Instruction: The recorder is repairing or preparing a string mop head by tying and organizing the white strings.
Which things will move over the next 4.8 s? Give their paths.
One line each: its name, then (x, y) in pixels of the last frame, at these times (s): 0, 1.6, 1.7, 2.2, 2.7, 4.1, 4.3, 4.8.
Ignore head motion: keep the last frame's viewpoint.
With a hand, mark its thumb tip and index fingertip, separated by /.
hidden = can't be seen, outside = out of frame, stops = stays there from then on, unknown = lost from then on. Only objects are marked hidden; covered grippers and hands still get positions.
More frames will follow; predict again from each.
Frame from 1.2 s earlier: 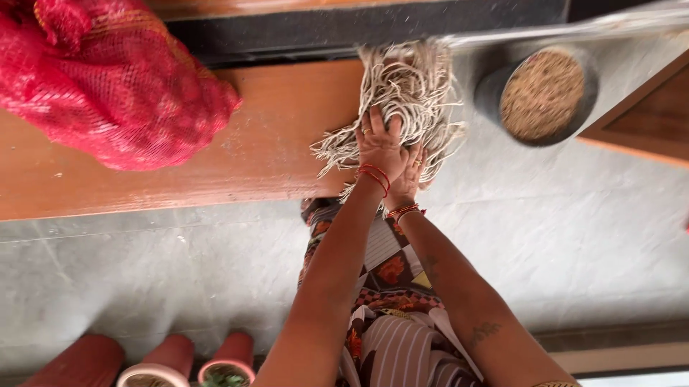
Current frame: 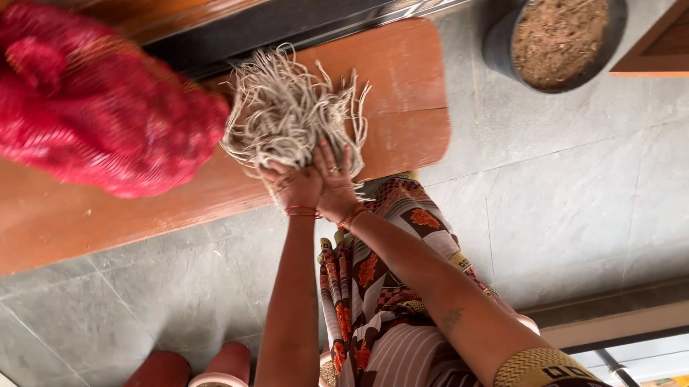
white string mop head: (294, 118) (391, 92) (383, 91) (375, 89) (376, 86) (342, 110) (349, 111) (335, 109)
right hand: (295, 192)/(300, 164) (420, 104)/(401, 92) (421, 123)/(404, 113) (415, 105)/(400, 91) (411, 91)/(385, 69) (391, 140)/(382, 121) (413, 137)/(413, 119) (410, 98)/(394, 83)

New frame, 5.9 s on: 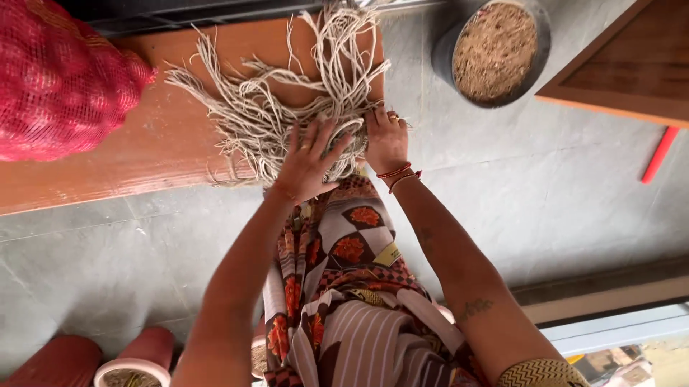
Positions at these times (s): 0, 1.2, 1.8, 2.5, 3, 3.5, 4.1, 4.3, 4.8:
white string mop head: (296, 113) (312, 106) (303, 85) (313, 112) (324, 101) (320, 99) (322, 102) (320, 103) (294, 134)
left hand: (334, 178)/(346, 135) (341, 143)/(295, 92) (330, 119)/(287, 62) (333, 157)/(308, 116) (333, 131)/(307, 72) (337, 140)/(310, 78) (338, 141)/(309, 81) (338, 141)/(309, 82) (301, 174)/(283, 119)
right hand: (376, 130)/(370, 113) (369, 127)/(375, 101) (374, 50)/(353, 21) (371, 75)/(354, 58) (393, 102)/(386, 89) (387, 64)/(376, 51) (375, 67)/(364, 58) (374, 93)/(374, 91) (350, 158)/(347, 139)

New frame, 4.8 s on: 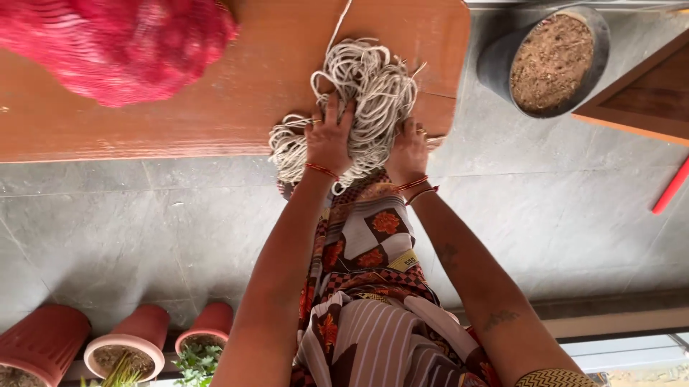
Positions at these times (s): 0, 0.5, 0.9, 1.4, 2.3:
white string mop head: (353, 113) (223, 108) (189, 96) (191, 106) (139, 79)
left hand: (358, 151)/(350, 96) (210, 132)/(192, 83) (183, 128)/(139, 84) (161, 103)/(165, 102) (157, 119)/(113, 82)
right hand: (400, 143)/(399, 125) (268, 119)/(277, 124) (230, 101)/(226, 94) unknown

